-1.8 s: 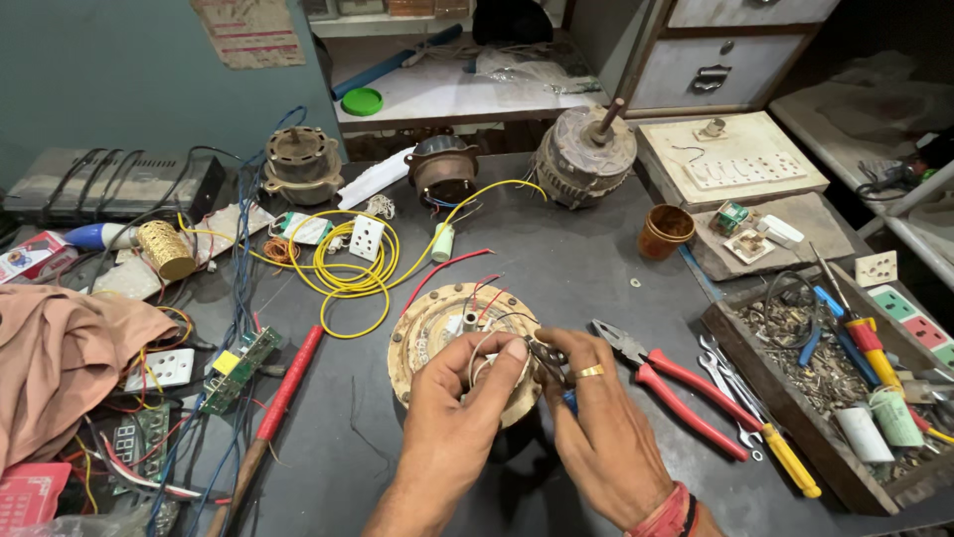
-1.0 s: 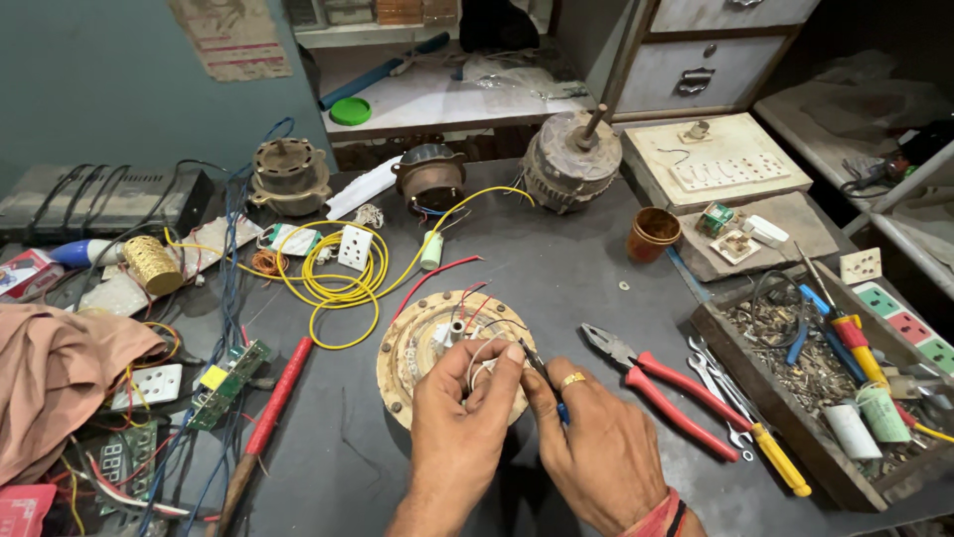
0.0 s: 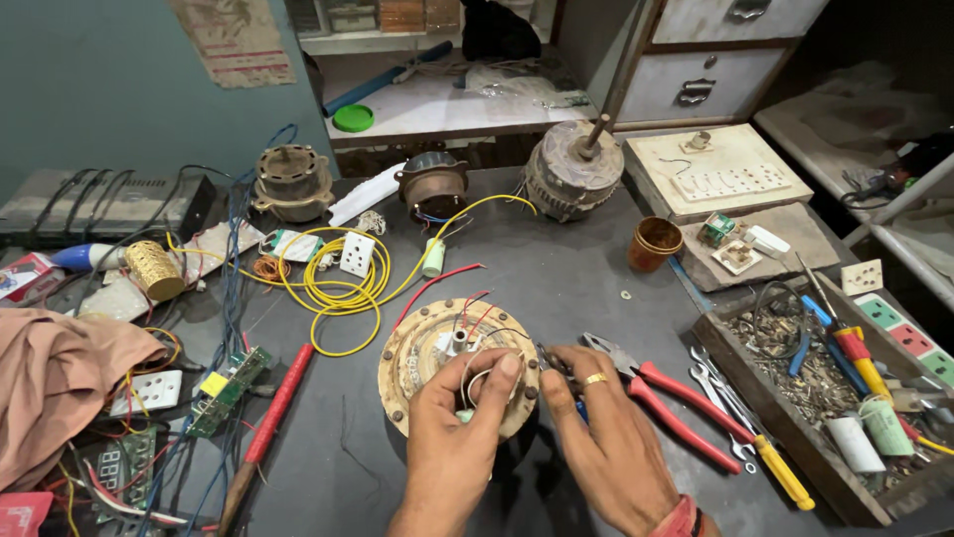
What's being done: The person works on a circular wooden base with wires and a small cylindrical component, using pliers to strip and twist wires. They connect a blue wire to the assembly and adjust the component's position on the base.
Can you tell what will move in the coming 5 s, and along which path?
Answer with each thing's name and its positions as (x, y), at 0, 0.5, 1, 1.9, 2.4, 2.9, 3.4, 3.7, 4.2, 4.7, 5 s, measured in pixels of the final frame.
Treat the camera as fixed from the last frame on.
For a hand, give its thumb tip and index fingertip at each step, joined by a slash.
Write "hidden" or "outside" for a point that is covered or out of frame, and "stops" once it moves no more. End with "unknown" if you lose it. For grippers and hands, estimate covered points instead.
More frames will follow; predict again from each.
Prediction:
pale green cylindrical capacitor with white leads: (465, 416) (468, 417) (473, 418) (482, 429) (487, 442) (472, 437) (475, 497) stops
blue-handled wire stripper: (572, 388) (559, 395) (556, 390) (612, 354) (597, 380) (592, 380) (598, 376) (564, 385) (557, 392) stops
left hand: (510, 366)/(516, 361) (516, 367)/(522, 362) (523, 369)/(524, 366) (530, 380)/(530, 375) (533, 400)/(526, 389) (522, 391)/(525, 385) (518, 384)/(525, 371) (510, 380)/(523, 370) stops
right hand: (553, 382)/(559, 356) (541, 390)/(547, 360) (538, 388)/(546, 368) (608, 344)/(591, 352) (547, 381)/(541, 374) (542, 384)/(541, 378) (568, 362)/(566, 364) (549, 388)/(547, 377) (541, 396)/(543, 373) (536, 402)/(540, 366) (534, 401)/(543, 370)

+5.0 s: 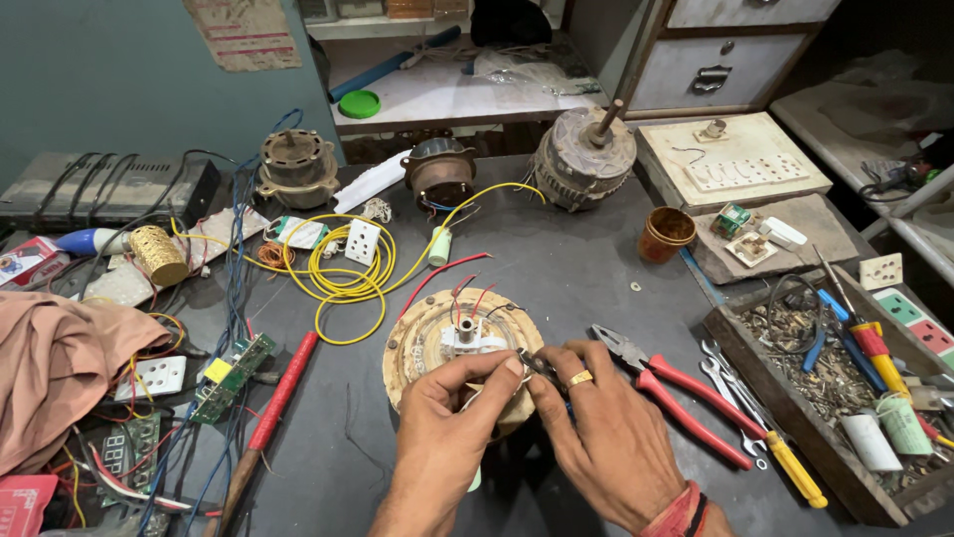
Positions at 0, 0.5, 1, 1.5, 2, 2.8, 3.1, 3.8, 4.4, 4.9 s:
pale green cylindrical capacitor with white leads: (474, 477) (465, 456) (457, 435) (483, 467) (569, 335) (506, 347) (504, 344) (485, 359) (476, 366) (468, 368)
blue-handled wire stripper: (555, 379) (544, 373) (601, 354) (626, 373) stops
left hand: (513, 367)/(519, 361) (519, 373)/(518, 371) (502, 376)/(508, 375) (490, 371)/(498, 363) (443, 349)/(422, 320) (472, 369)/(451, 323) (481, 372)/(455, 318) (489, 374)/(453, 320) (482, 384)/(460, 315) (476, 390)/(462, 308)
right hand: (536, 387)/(546, 356) (542, 388)/(551, 373) (592, 352)/(607, 343) (538, 393)/(552, 379) (575, 334)/(579, 317) (524, 340)/(516, 328) (518, 342)/(510, 325) (510, 354)/(491, 351) (500, 370)/(484, 342) (499, 376)/(492, 355)

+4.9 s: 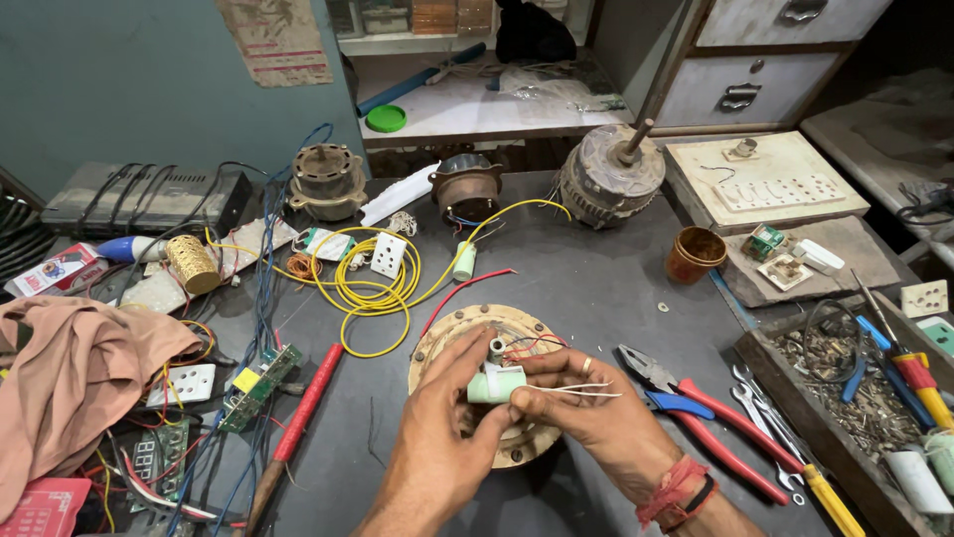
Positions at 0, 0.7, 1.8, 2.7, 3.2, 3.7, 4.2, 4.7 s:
left hand: (505, 409)/(491, 325) (471, 385)/(421, 320) (579, 523)/(550, 458) (521, 384)/(520, 349) (519, 375)/(520, 356) (526, 373)/(524, 356) (534, 373)/(535, 349) (539, 375)/(536, 362)
right hand: (528, 395)/(519, 373) (523, 403)/(506, 368) (522, 415)/(505, 366) (571, 376)/(555, 365) (559, 430)/(552, 422) (591, 378)/(583, 369) (578, 376)/(569, 355) (575, 370)/(562, 352)

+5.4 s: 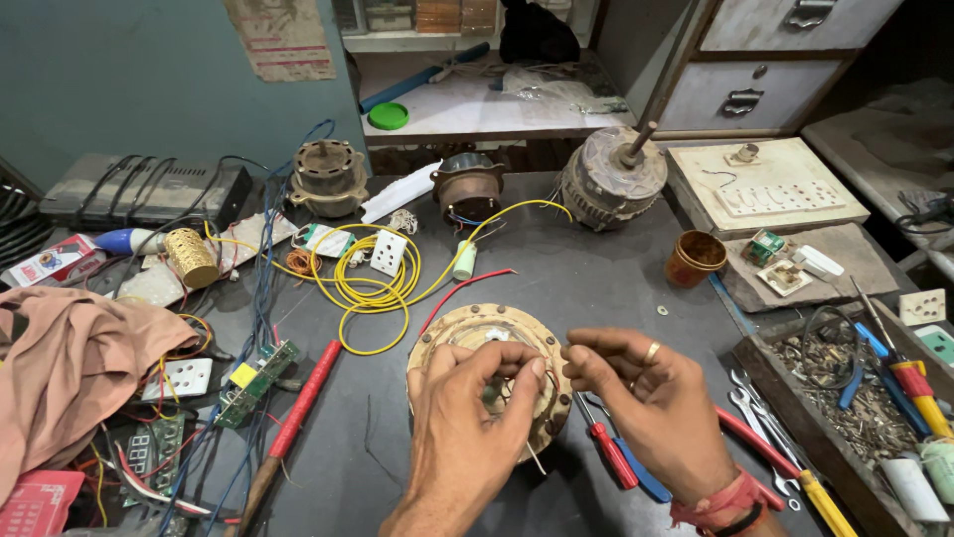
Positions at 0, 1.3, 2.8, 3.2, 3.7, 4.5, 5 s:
pale green cylindrical capacitor with white leads: (490, 394) hidden hidden (479, 387) (470, 387) hidden hidden
left hand: (542, 372)/(538, 360) (546, 376)/(542, 361) (537, 374)/(536, 361) (530, 365)/(524, 357) (521, 360)/(522, 355) (545, 415)/(531, 387) (537, 405)/(535, 385)
right hand: (584, 361)/(571, 339) (579, 362)/(567, 374) (577, 373)/(565, 381) (544, 455)/(534, 465) (521, 484)/(523, 486) (556, 423)/(550, 414) (569, 417)/(563, 397)

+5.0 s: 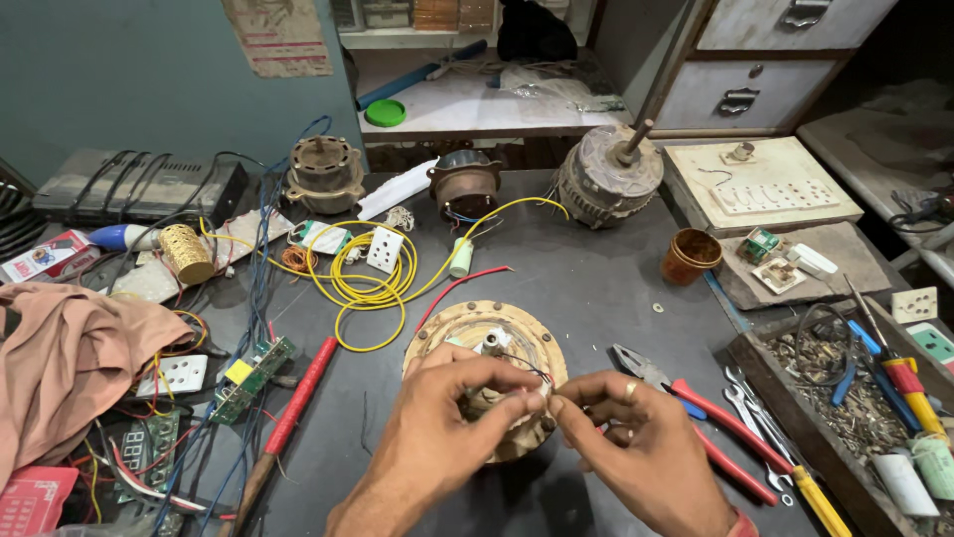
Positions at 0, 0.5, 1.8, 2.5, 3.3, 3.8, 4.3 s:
left hand: (529, 403)/(528, 382) (526, 361)/(524, 349) (515, 363)/(516, 350) (514, 376)/(521, 359) (518, 371)/(525, 356) stops
right hand: (562, 415)/(556, 394) (570, 377)/(560, 348) (562, 368)/(567, 343) (550, 374)/(552, 363) (554, 386)/(548, 370) (545, 371)/(550, 360) (548, 369)/(553, 356)

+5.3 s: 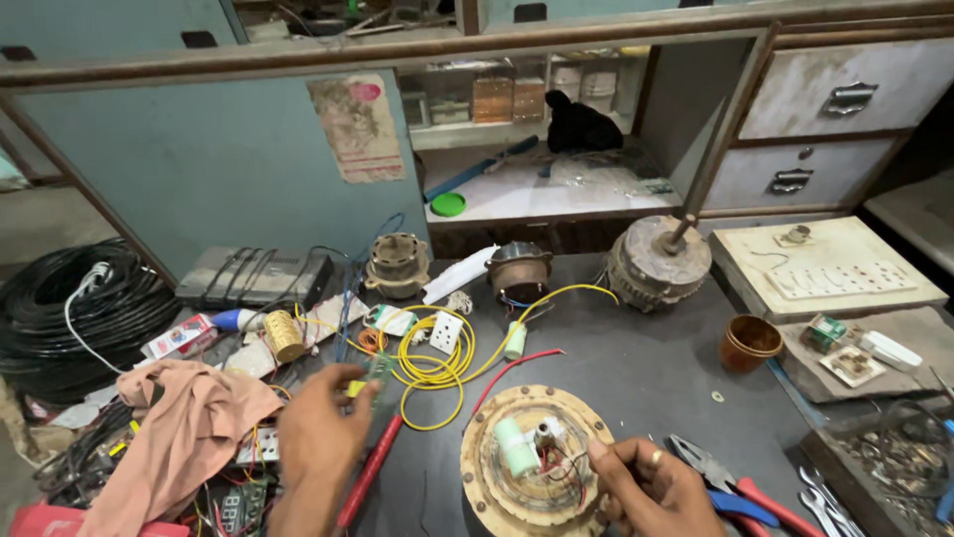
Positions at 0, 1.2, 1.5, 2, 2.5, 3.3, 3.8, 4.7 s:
long blue twisted wire: (334, 380) (199, 209) (402, 295) (351, 261) (451, 264) outside outside outside
left hand: (372, 386)/(353, 373) outside/(118, 28) (288, 145)/(346, 128) (284, 144)/(358, 124) (318, 321)/(307, 359) outside outside (495, 498)/(479, 460)
right hand: (595, 446)/(597, 472) (614, 444)/(601, 438) (622, 497)/(572, 447) (652, 468)/(634, 450) outside outside outside outside

